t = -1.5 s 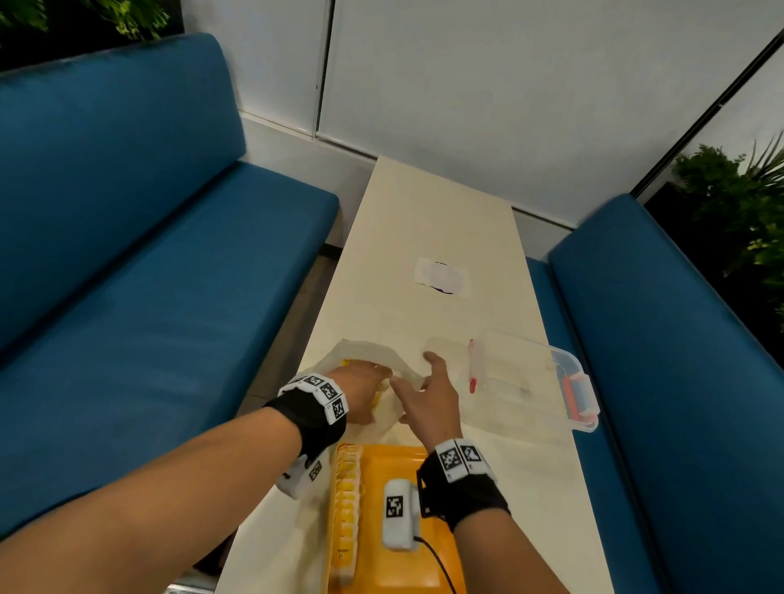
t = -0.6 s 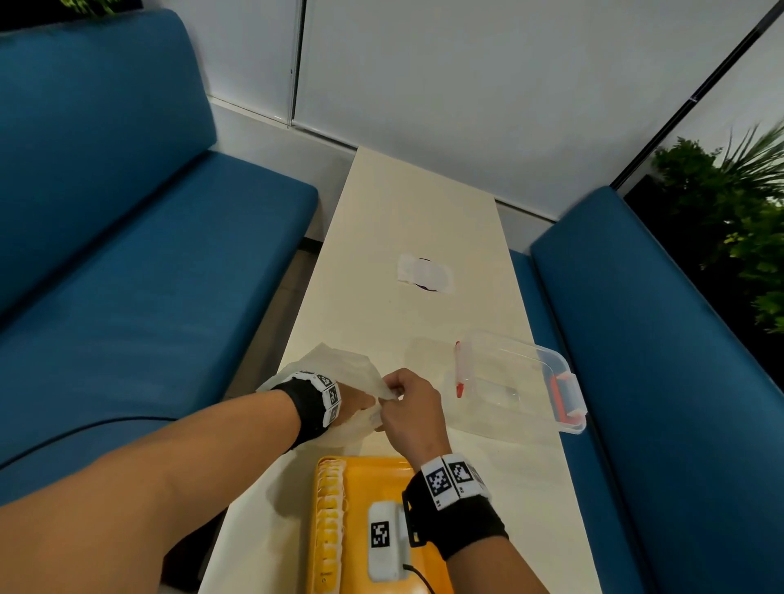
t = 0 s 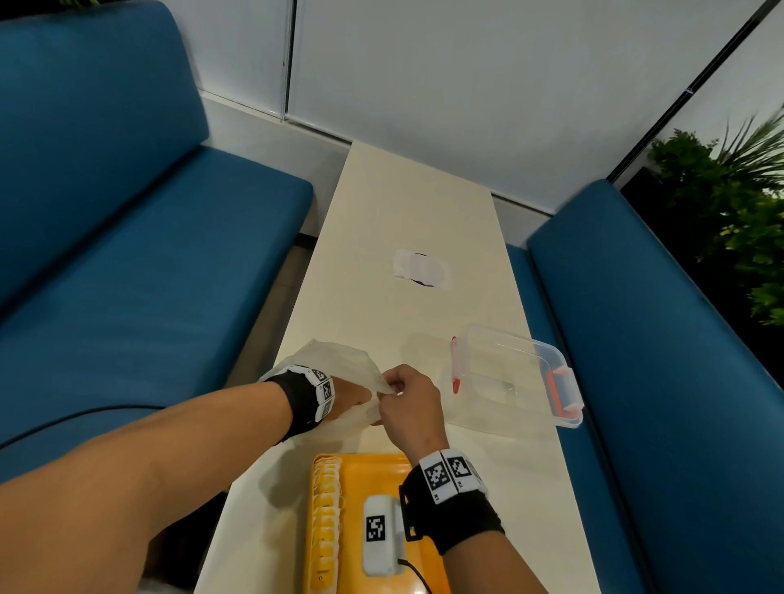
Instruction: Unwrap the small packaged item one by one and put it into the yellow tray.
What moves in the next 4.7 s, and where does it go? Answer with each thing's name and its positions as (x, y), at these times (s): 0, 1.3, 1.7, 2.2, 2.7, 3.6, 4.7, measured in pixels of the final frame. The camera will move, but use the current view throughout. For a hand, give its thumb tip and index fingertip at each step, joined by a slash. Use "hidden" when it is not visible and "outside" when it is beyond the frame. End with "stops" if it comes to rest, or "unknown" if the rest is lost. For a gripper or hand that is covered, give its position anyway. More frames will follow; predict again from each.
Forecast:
translucent plastic bag of tea bags: (339, 380) (345, 376) (351, 377) (352, 384) (326, 393) stops
bunch of yellow-tagged tea bags: hidden (353, 388) (356, 385) (353, 385) (347, 358) (336, 381) (312, 437)
left hand: (355, 398)/(345, 404) (349, 378)/(375, 367) (347, 364)/(367, 354) (350, 363)/(366, 354) (345, 331)/(347, 313) (317, 341)/(324, 328) (317, 389)/(343, 399)
right hand: (391, 402)/(376, 387) (393, 383)/(387, 373) (393, 382)/(390, 376) (391, 387)/(390, 382) (364, 368)/(384, 341) (332, 393)/(338, 355) (332, 427)/(330, 410)

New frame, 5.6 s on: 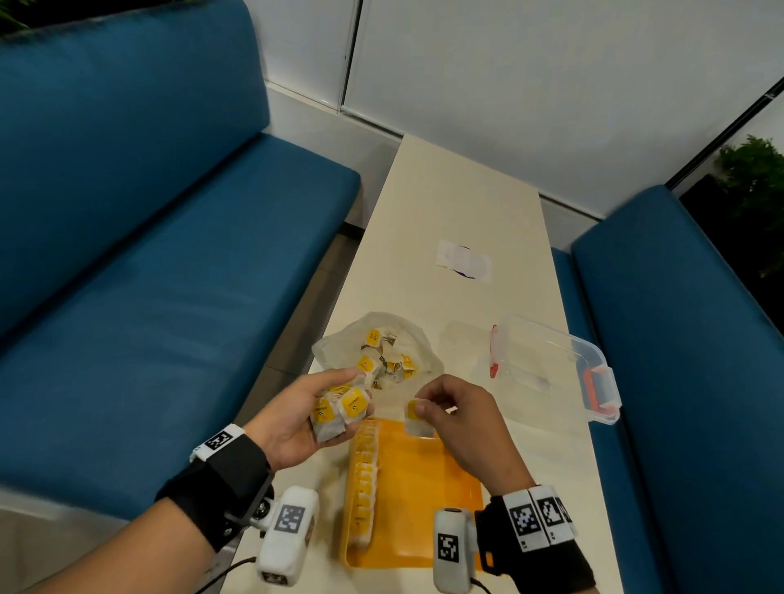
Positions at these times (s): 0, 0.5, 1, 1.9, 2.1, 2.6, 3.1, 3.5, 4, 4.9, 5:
bunch of yellow-tagged tea bags: (341, 408) (331, 464) (345, 477) (347, 468) (352, 467) (353, 464) (340, 458) (337, 461) (339, 462) (342, 456) (343, 453)
yellow-tagged tea bag: (418, 418) (390, 506) (364, 550) (355, 552) stops
yellow-tagged tea bag: hidden hidden hidden hidden hidden (365, 479) (389, 459) (378, 446) (366, 438) (366, 438) (369, 464)
left hand: (360, 375)/(369, 378) (357, 432)/(362, 433) (374, 444)/(372, 444) (370, 432)/(371, 439) (378, 426)/(383, 435) (380, 425)/(386, 435) (364, 419)/(370, 431) (362, 422)/(368, 436) (363, 423)/(369, 436) (364, 412)/(373, 431) (362, 405)/(375, 429)
right hand: (416, 405)/(418, 405) (405, 493)/(401, 489) (369, 545)/(371, 531) (383, 478)/(392, 460) (375, 471)/(365, 444) (389, 456)/(379, 448) (423, 442)/(412, 444) (410, 437)/(399, 439) (402, 428)/(397, 427) (394, 423)/(399, 407) (400, 423)/(398, 411)

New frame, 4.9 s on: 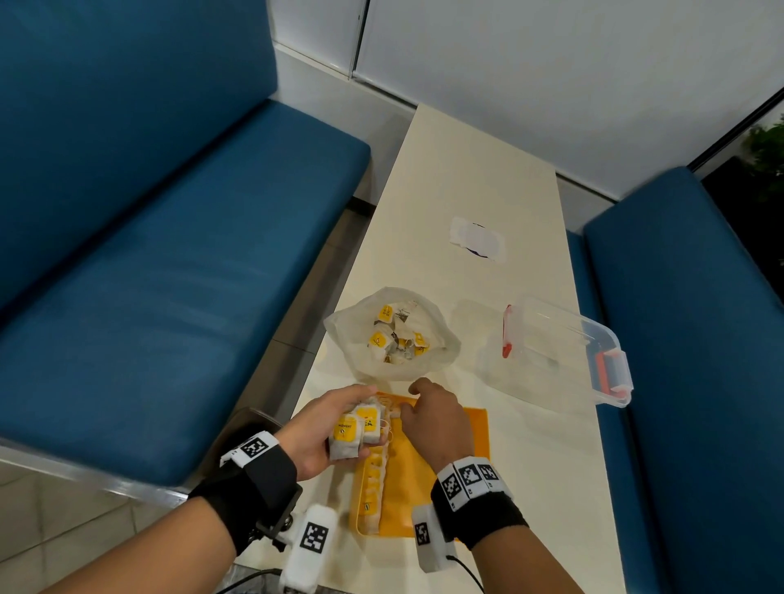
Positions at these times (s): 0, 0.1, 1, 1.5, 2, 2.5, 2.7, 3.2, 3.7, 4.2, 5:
bunch of yellow-tagged tea bags: (356, 427) (358, 425) (367, 422) (371, 416) (356, 408) (362, 415) stops
yellow-tagged tea bag: (396, 412) (401, 437) (401, 437) (401, 437) (402, 437) (396, 435) (397, 437) (404, 440) stops
left hand: (380, 386)/(387, 405) (378, 379)/(389, 402) (381, 388)/(388, 399) (386, 385)/(392, 388) (375, 399)/(370, 385) (383, 405)/(378, 393) (384, 404)/(379, 392) stops
right hand: (407, 398)/(412, 382) (413, 398)/(412, 386) (397, 413)/(396, 401) (402, 400)/(401, 393) (408, 447)/(397, 419) (412, 440)/(399, 420) (410, 436)/(401, 423) (425, 433)/(418, 425) (409, 437)/(410, 426) (428, 435)/(423, 438) (426, 431)/(415, 431)

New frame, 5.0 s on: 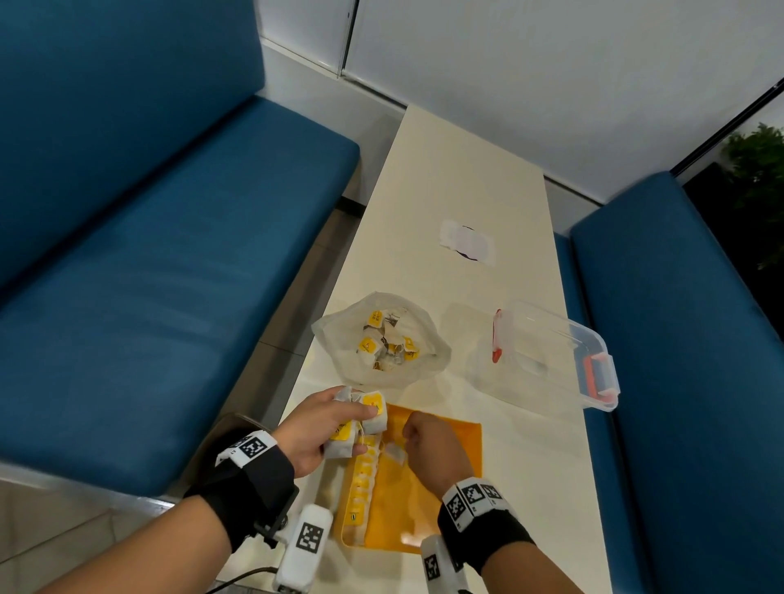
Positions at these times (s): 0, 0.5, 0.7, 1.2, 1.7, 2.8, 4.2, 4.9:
yellow-tagged tea bag: (396, 452) (394, 418) (394, 420) (392, 421) (397, 424) (397, 424) hidden hidden
yellow-tagged tea bag: hidden hidden hidden hidden hidden (416, 473) (395, 429) hidden
left hand: (378, 409)/(374, 396) (378, 409)/(376, 396) (377, 410)/(376, 397) (377, 408)/(375, 396) (382, 411)/(379, 395) (378, 407)/(376, 403) (382, 406)/(378, 403) (377, 378)/(385, 384)
right hand: (417, 439)/(405, 438) (404, 416)/(399, 414) (407, 415)/(401, 414) (405, 411)/(409, 416) (414, 413)/(412, 406) (427, 473)/(423, 466) (403, 418)/(403, 432) (353, 431)/(368, 417)

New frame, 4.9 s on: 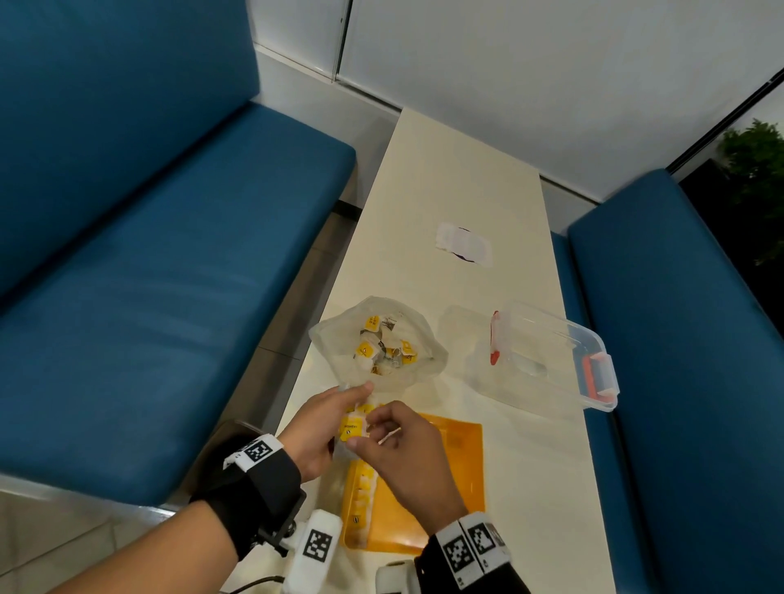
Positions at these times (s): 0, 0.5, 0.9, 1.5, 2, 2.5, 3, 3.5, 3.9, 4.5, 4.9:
yellow-tagged tea bag: hidden (360, 437) (417, 435) (397, 447) (391, 435) hidden hidden hidden hidden (393, 430) (393, 430)
yellow-tagged tea bag: hidden hidden hidden hidden hidden hidden (365, 448) (382, 441) (406, 435) (401, 456) (397, 447)
left hand: (373, 384)/(381, 389) (357, 380)/(369, 388) (350, 389)/(356, 400) (355, 396)/(359, 410) (360, 398)/(363, 412) (367, 392)/(372, 406) (378, 395)/(389, 412) (373, 394)/(384, 406) (367, 414)/(372, 411) (372, 411)/(372, 405) (374, 412)/(374, 404)
right hand: (349, 437)/(364, 423) (357, 443)/(356, 436) (424, 435)/(429, 436) (402, 451)/(406, 444) (394, 433)/(400, 432) (385, 430)/(389, 408) (374, 447)/(383, 442) (390, 439)/(397, 439) (415, 434)/(414, 431) (400, 460)/(407, 456) (403, 454)/(403, 447)

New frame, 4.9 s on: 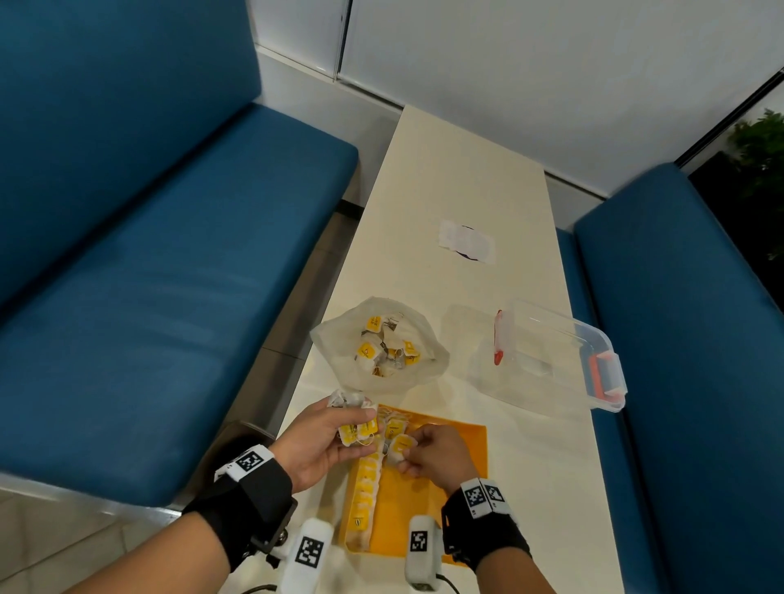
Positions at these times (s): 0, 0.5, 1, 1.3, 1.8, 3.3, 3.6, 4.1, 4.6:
bunch of yellow-tagged tea bags: (355, 420) (355, 419) (359, 427) (362, 430) (364, 433) (345, 421) (350, 420) (354, 428) (355, 427)
yellow-tagged tea bag: hidden hidden hidden hidden hidden (415, 445) (399, 468) (393, 459) (390, 458)
left hand: (375, 414)/(375, 406) (375, 414)/(375, 406) (369, 398)/(374, 406) (370, 396)/(378, 407) (378, 411)/(390, 416) (364, 420)/(370, 415) (367, 421)/(374, 413) (374, 429)/(379, 420) (375, 429)/(378, 420)
right hand: (406, 456)/(405, 449) (396, 446)/(403, 443) (405, 436)/(408, 438) (381, 434)/(371, 402) (376, 436)/(368, 419) (421, 450)/(426, 440) (402, 470)/(409, 461) (399, 459)/(404, 452) (395, 453)/(403, 448)

